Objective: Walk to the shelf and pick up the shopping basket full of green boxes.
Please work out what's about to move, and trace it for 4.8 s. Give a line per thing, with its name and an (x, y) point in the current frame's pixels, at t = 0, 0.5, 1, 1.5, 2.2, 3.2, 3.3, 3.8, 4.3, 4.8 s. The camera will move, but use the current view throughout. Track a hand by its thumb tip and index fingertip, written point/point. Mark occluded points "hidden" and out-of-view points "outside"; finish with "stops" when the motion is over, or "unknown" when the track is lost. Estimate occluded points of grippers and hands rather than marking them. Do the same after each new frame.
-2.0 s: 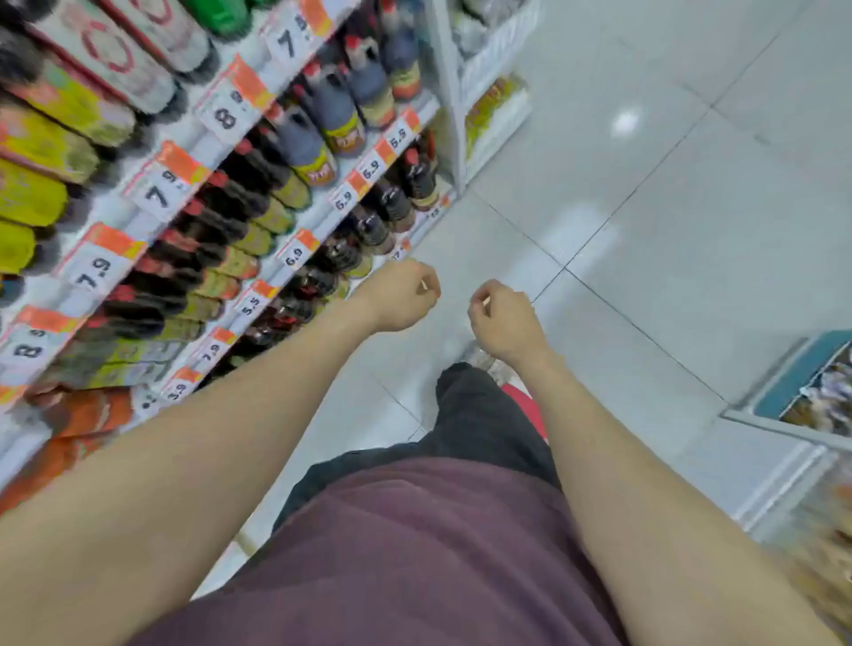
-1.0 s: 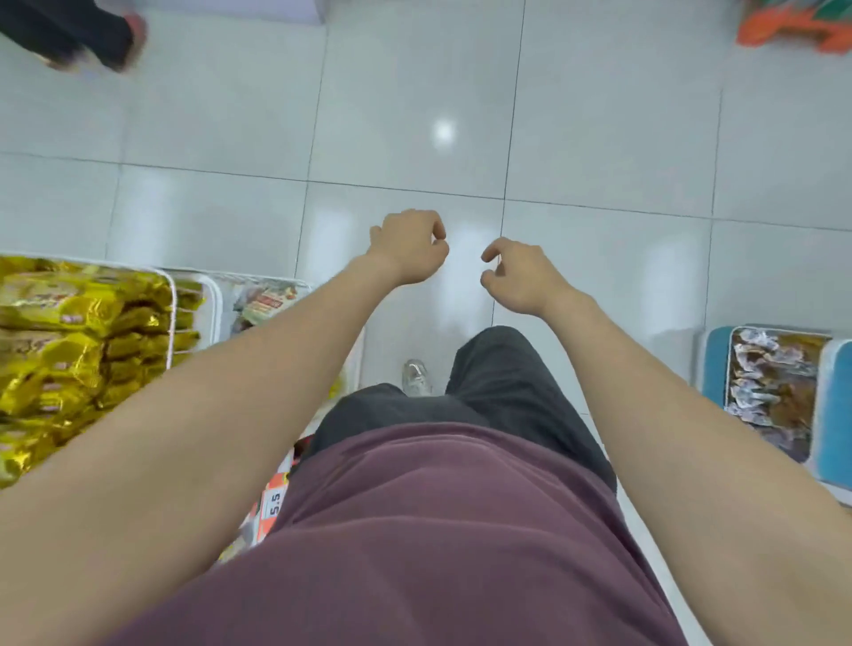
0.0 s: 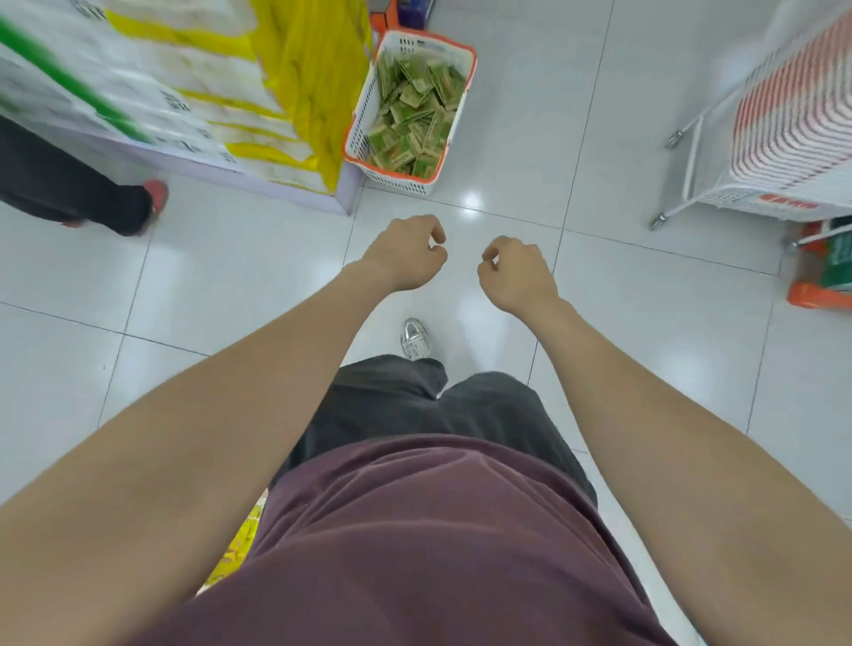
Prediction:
white shopping basket with orange handles: (411, 113) (411, 113) (411, 113) (411, 113) (423, 153) (421, 180) (425, 179) (466, 135) (519, 142) (629, 359)
left hand: (435, 251)/(438, 243) (433, 53)/(431, 57) (409, 80)/(400, 75) (394, 100)/(374, 90) (421, 126)/(406, 116) (388, 178)/(359, 186) (390, 172)/(359, 176) (428, 112)/(378, 80) (496, 72)/outside (703, 297)/(781, 195)
right hand: (491, 264)/(488, 260) (471, 62)/(472, 72) (436, 74)/(440, 80) (421, 68)/(428, 42) (439, 109)/(458, 66) (434, 140)/(461, 96) (440, 138)/(468, 95) (498, 94)/(553, 50) (565, 145)/(678, 158) (649, 437)/(733, 579)

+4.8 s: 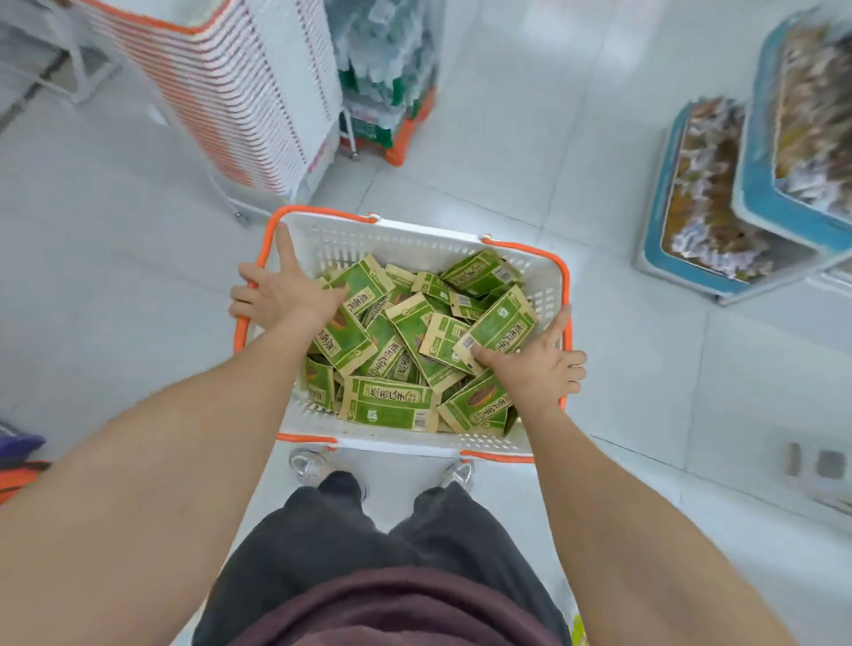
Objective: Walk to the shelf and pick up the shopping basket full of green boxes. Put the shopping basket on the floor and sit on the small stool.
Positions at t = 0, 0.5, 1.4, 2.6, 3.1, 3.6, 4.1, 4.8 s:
white shopping basket with orange handles: (406, 336) (735, 340) outside outside outside outside stops
green sunflower seed packet: (423, 340) (423, 340) (423, 340) (423, 340) (423, 340) (423, 340) (423, 340) outside
left hand: (355, 284)/(279, 224) (687, 269)/(669, 192) outside outside outside outside outside outside
right hand: (468, 344)/(578, 308) (773, 381)/outside outside outside outside outside outside outside

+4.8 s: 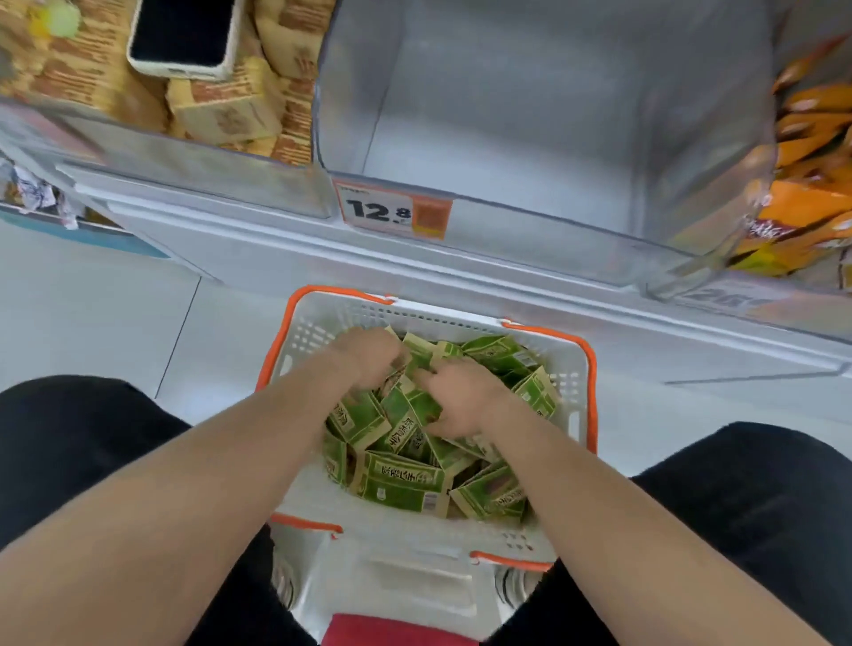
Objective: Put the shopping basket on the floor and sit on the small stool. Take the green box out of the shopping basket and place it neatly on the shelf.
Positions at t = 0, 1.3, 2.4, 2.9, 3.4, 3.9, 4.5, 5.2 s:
green sunflower seed packet: (433, 420) (419, 353) (468, 76) outside outside outside outside outside
left hand: (374, 372)/(402, 369) (411, 306)/(423, 325) (338, 67)/(329, 15) (347, 118)/outside (347, 124)/outside stops
right hand: (428, 429)/(426, 386) (435, 307)/(443, 307) (503, 25)/(530, 55) outside outside outside outside outside

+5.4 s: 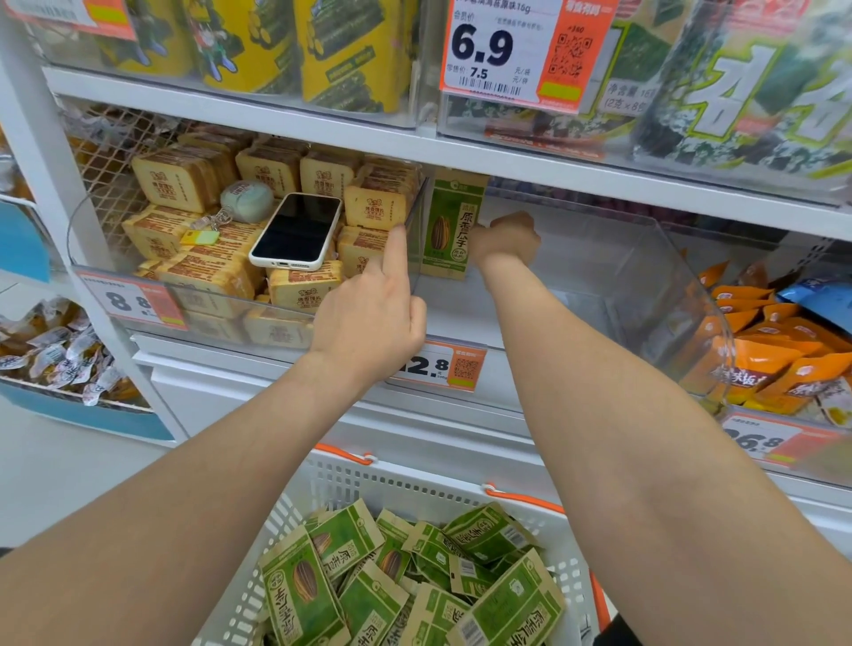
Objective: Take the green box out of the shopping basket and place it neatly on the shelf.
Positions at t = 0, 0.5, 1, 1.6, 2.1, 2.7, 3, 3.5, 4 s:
green sunflower seed packet: (507, 605) (507, 605) (507, 605) (462, 564) (461, 399) (463, 280) (481, 273) (462, 231) (450, 230)
left hand: (404, 296)/(397, 226) (409, 356)/(401, 333) (365, 595)/(356, 592) (429, 612)/(448, 541) (401, 393)/(412, 400) (467, 262)/(453, 262) (504, 292)/(492, 282) (432, 294)/(429, 267) (438, 294)/(428, 295)
right hand: (482, 224)/(498, 225) (494, 308)/(453, 304) (507, 607)/(483, 591) (452, 636)/(444, 570) (502, 433)/(520, 412) (498, 239)/(498, 275) (479, 249)/(463, 252) (476, 235)/(486, 225) (466, 225)/(486, 217)

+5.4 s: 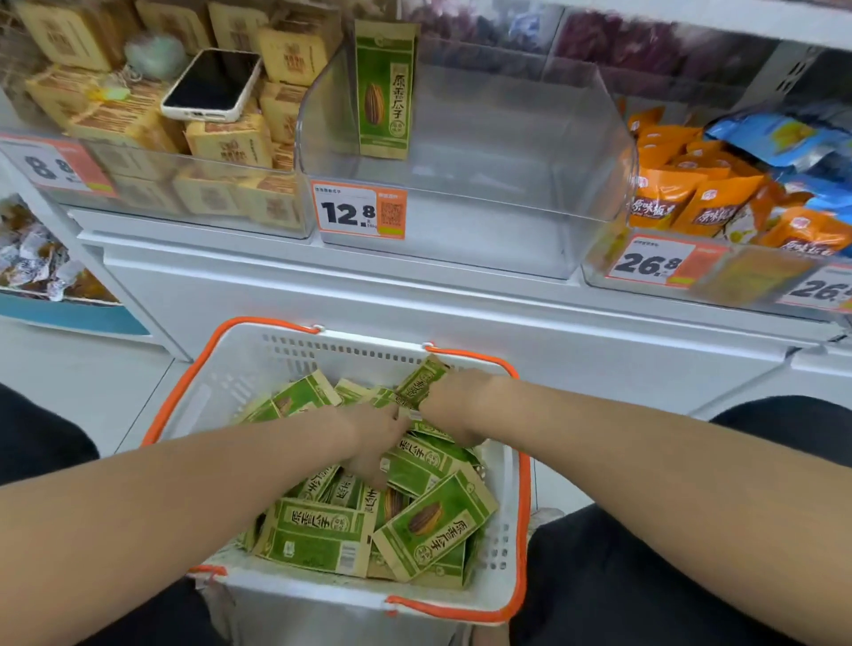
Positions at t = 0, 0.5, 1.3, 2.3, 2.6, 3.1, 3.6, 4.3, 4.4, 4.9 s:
green sunflower seed packet: (423, 464) (412, 450) (385, 325) (401, 98) (386, 96) (383, 89) (381, 85) stops
green sunflower seed packet: (434, 521) (434, 521) (434, 521) (434, 521) (434, 521) (434, 521) (434, 521) (434, 521) (434, 521) (418, 535)
left hand: (383, 485)/(406, 418) (389, 449)/(379, 420) (348, 240)/(339, 312) (314, 126)/(331, 139) (324, 123)/(339, 140) (323, 126)/(337, 139) (323, 124)/(337, 133) (360, 258)/(359, 249) (378, 302)/(376, 296) (366, 443)/(357, 445)
right hand: (458, 419)/(452, 424) (444, 402)/(444, 406) (388, 278)/(390, 310) (411, 92)/(425, 74) (393, 103)/(401, 94) (381, 126)/(382, 105) (380, 146)/(363, 81) (405, 316)/(413, 325) (430, 375)/(442, 382) (427, 496)/(414, 489)

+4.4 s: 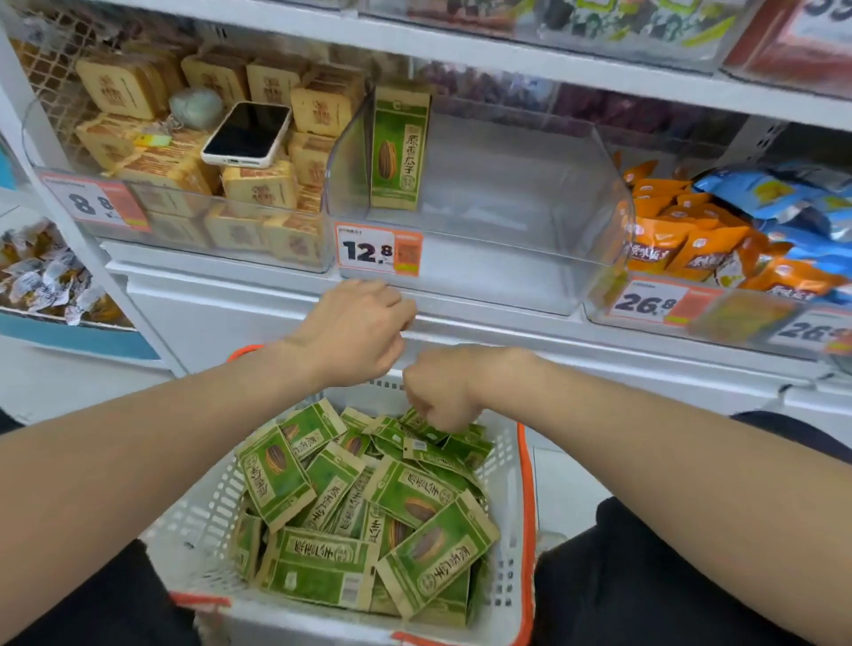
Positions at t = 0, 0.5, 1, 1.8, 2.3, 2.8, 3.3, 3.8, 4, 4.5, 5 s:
green sunflower seed packet: (437, 554) (432, 563) (407, 490) (393, 203) (425, 139) (393, 142) (393, 137) (394, 146) stops
green sunflower seed packet: (433, 413) (433, 413) (433, 413) (433, 413) (433, 413) (433, 413) (433, 413) (433, 413) (433, 413) (433, 413) (387, 386)
left hand: (393, 333)/(390, 328) (374, 471)/(366, 473) (382, 480)/(381, 440) (347, 198)/(368, 199) (364, 202)/(360, 220) (369, 199)/(355, 234) (371, 200)/(357, 235) (365, 285)/(356, 278) (354, 384)/(358, 375) (375, 410)/(372, 408) (372, 406)/(372, 370)
right hand: (440, 404)/(452, 411) (433, 526)/(420, 519) (397, 481)/(393, 457) (424, 195)/(414, 206) (443, 122)/(456, 137) (409, 142)/(426, 142) (398, 196)/(380, 154) (392, 184)/(389, 200) (393, 337)/(406, 344) (457, 407)/(448, 413) (426, 367)/(404, 365)

